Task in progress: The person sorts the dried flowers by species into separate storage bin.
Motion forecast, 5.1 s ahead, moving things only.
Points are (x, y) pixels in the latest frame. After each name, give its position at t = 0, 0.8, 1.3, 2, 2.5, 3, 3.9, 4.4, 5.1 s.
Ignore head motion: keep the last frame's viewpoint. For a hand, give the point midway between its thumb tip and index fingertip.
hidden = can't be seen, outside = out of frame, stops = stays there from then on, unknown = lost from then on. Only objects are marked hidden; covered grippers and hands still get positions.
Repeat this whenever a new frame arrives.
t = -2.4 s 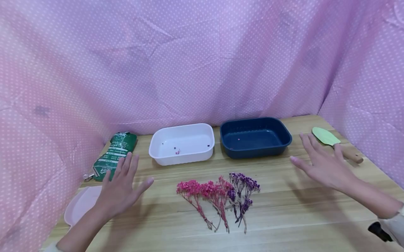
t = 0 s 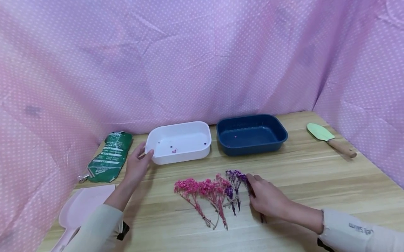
purple dried flower sprig: (251, 189) (253, 176) (230, 144) (203, 125) (195, 122) (192, 128) (190, 139) stops
right hand: (249, 187) (251, 173) (231, 140) (202, 122) (195, 118) (191, 124) (189, 132) (196, 130) (234, 157)

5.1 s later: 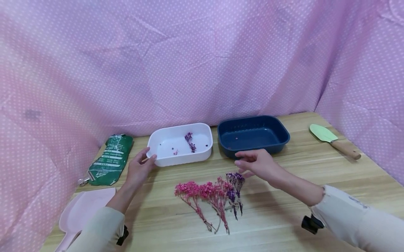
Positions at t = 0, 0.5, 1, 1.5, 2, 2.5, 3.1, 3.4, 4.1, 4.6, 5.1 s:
purple dried flower sprig: (237, 189) (237, 189) (237, 189) (237, 189) (238, 183) (243, 183) (233, 166) (223, 156) (200, 130) (191, 127) (189, 135)
right hand: (235, 159) (243, 179) (239, 189) (238, 194) (242, 190) (250, 191) (237, 174) (228, 165) (201, 138) (192, 134) (192, 141)

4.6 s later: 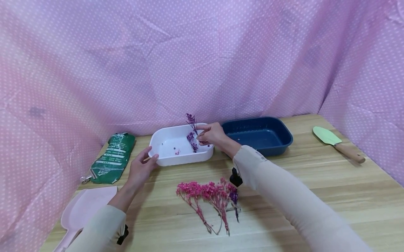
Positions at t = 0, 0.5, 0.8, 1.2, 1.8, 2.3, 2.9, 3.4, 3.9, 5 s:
purple dried flower sprig: (194, 127) (192, 135) (187, 146) stops
short purple dried flower sprig: (235, 200) (235, 200) (235, 200) (235, 200) (235, 200) (235, 200) (235, 200) (232, 201) (238, 195) (248, 183)
right hand: (194, 134) (195, 140) (193, 139) (194, 137) (223, 147) (233, 164) (237, 190) (229, 207) (239, 199) (246, 188)

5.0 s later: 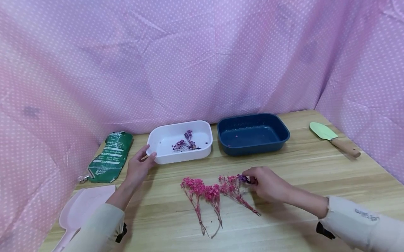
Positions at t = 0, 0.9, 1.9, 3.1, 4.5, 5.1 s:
short purple dried flower sprig: (246, 180) (225, 159) (204, 129) (196, 144) stops
left hand: (147, 149) (147, 149) (147, 149) (148, 148) (147, 149) (145, 161)
right hand: (244, 184) (223, 160) (201, 128) (195, 133) (260, 164) (274, 162)

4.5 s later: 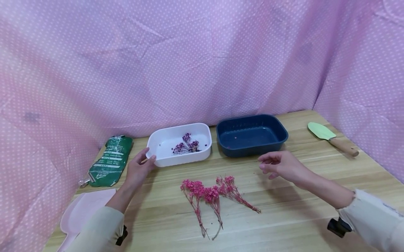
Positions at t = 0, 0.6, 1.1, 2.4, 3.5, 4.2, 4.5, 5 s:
left hand: (147, 151) (145, 164) (154, 183) (177, 204) (187, 205) (190, 211) (189, 208) (194, 207)
right hand: (258, 165) (272, 163) (285, 154) (285, 126) (283, 129) stops

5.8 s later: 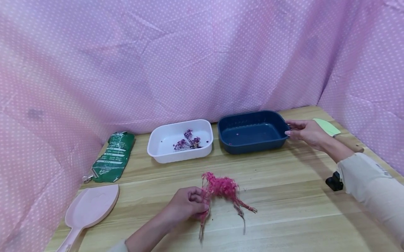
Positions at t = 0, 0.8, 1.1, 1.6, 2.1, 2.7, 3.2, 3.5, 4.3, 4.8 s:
pink dried flower sprig: (208, 194) (213, 169) (215, 155) (217, 144) (225, 134) (226, 131) (235, 132) stops
left hand: (207, 205) (214, 177) (216, 162) (220, 149) (228, 138) (228, 134) (230, 130) (228, 129) (205, 152) (193, 172)

